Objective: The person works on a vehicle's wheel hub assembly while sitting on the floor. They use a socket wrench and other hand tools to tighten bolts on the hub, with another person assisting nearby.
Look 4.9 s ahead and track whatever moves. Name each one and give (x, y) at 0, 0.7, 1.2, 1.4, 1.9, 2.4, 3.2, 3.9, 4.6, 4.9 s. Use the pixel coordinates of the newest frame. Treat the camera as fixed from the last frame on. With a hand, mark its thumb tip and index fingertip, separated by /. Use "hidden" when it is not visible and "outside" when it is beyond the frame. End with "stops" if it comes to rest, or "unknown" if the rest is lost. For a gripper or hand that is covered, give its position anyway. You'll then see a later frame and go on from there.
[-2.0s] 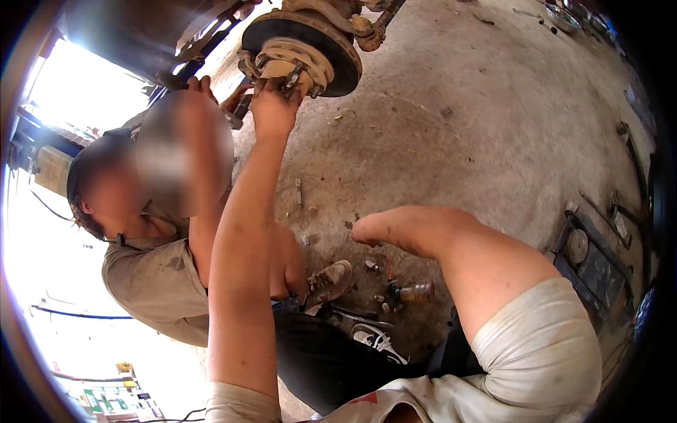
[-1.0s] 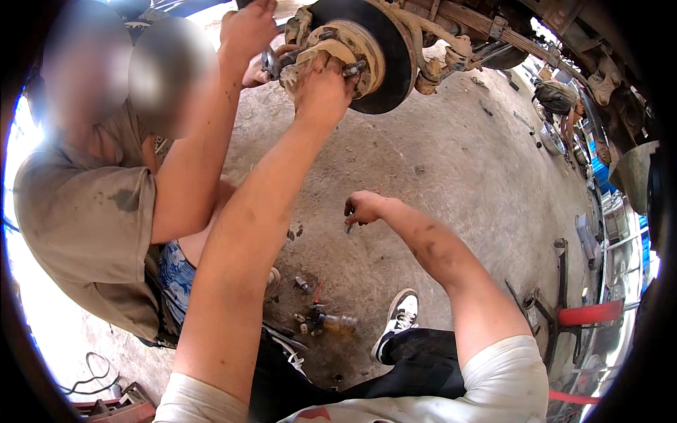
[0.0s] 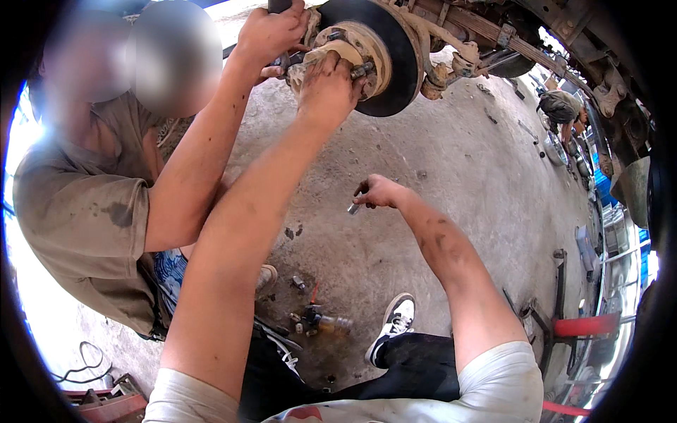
chrome deep socket: (354, 206) (360, 163) (377, 61) (352, 75) (341, 82) (330, 89) (339, 77) (334, 75) (330, 68) (321, 68)
left hand: (358, 82)/(347, 62) (341, 105)/(320, 85) (344, 152)/(339, 153) (339, 141)/(341, 147) (339, 105)/(349, 117) (331, 92)/(315, 75) (332, 91)/(312, 81) (320, 95)/(309, 84) (309, 73)/(305, 62) (293, 72)/(288, 66)
right hand: (356, 203)/(358, 198) (362, 166)/(362, 161) (373, 64)/(385, 42) (358, 87)/(351, 65) (343, 87)/(321, 70) (340, 102)/(329, 74) (364, 47)/(369, 45) (321, 72)/(303, 87) (339, 59)/(300, 66) (331, 55)/(294, 71)

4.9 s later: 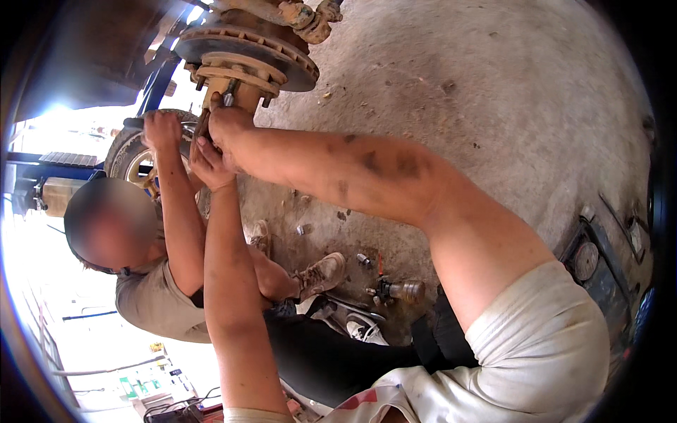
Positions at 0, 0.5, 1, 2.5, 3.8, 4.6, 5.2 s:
chrome deep socket: (227, 100) (229, 107) (231, 115) (242, 89) (232, 99) (231, 97) (230, 93)
left hand: (203, 135)/(207, 121) (206, 135)/(209, 118) (244, 117)/(224, 112) (255, 97)/(228, 94) (243, 105)/(220, 101) (242, 103)/(219, 101) (241, 99)/(217, 96)
right hand: (216, 92)/(216, 118) (219, 93)/(212, 115) (226, 101)/(225, 110) (128, 117)/(121, 126) (71, 181)/(64, 179) (72, 176)/(66, 172) (88, 171)/(82, 164)

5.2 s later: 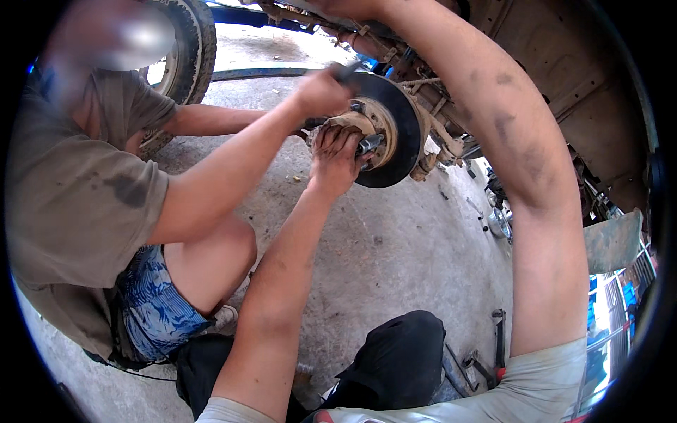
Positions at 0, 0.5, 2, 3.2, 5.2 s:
ratchet wrench with black grip: (327, 93) (327, 93) (308, 81) (409, 195) (380, 297)
left hand: (366, 154)/(360, 133) (363, 156)/(354, 135) (358, 150)/(350, 132) (356, 153)/(353, 134) (351, 154)/(354, 132)
right hand: outside (297, 65)/(315, 52) (283, 32)/(298, 17) (450, 181)/(402, 175) (365, 270)/(369, 288)

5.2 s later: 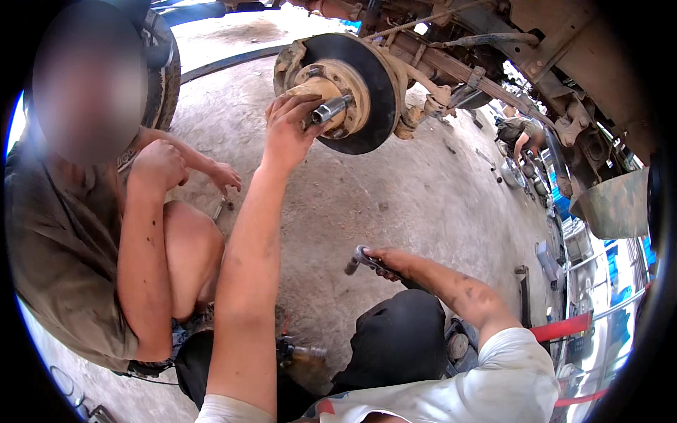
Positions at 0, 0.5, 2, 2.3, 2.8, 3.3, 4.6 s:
ratchet wrench with black grip: (389, 271) (332, 169) (387, 89) (378, 115) (362, 164) (330, 172) (323, 178)
short dark socket: (351, 266) (326, 275) stops
left hand: (322, 124)/(321, 100) (323, 124)/(320, 101) (325, 124)/(303, 96) (323, 122)/(301, 95) (310, 121)/(297, 98) (308, 121)/(293, 104) (304, 125)/(284, 104)
right hand: (366, 245)/(373, 264) (310, 168)/(323, 155) (335, 132)/(343, 126) (319, 129)/(325, 128) (304, 131)/(331, 150) (301, 135)/(314, 130) (299, 143)/(311, 141)

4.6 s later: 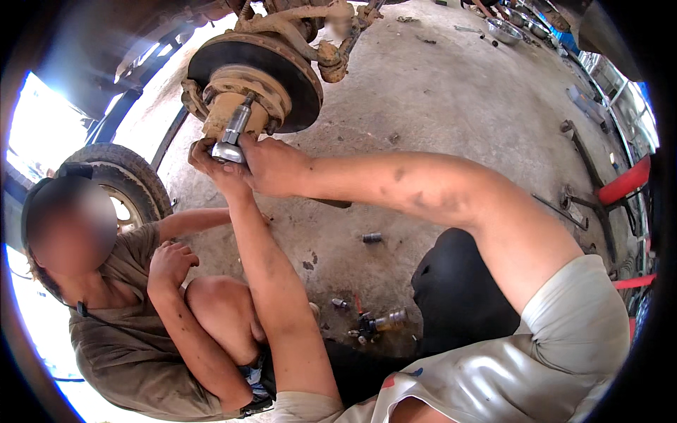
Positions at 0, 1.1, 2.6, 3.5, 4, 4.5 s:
ratchet wrench with black grip: (280, 178) (277, 185) (278, 185) (276, 184) (287, 190) (286, 189)
left hand: (232, 148)/(209, 141) (238, 144)/(203, 143) (243, 148)/(200, 147) (237, 149)/(197, 150) (237, 151)/(203, 149) (245, 150)/(204, 147)
right hand: (233, 170)/(249, 154) (250, 184)/(252, 159) (313, 211)/(299, 188) (312, 212)/(297, 187) (330, 215)/(311, 191) (325, 216)/(304, 190)

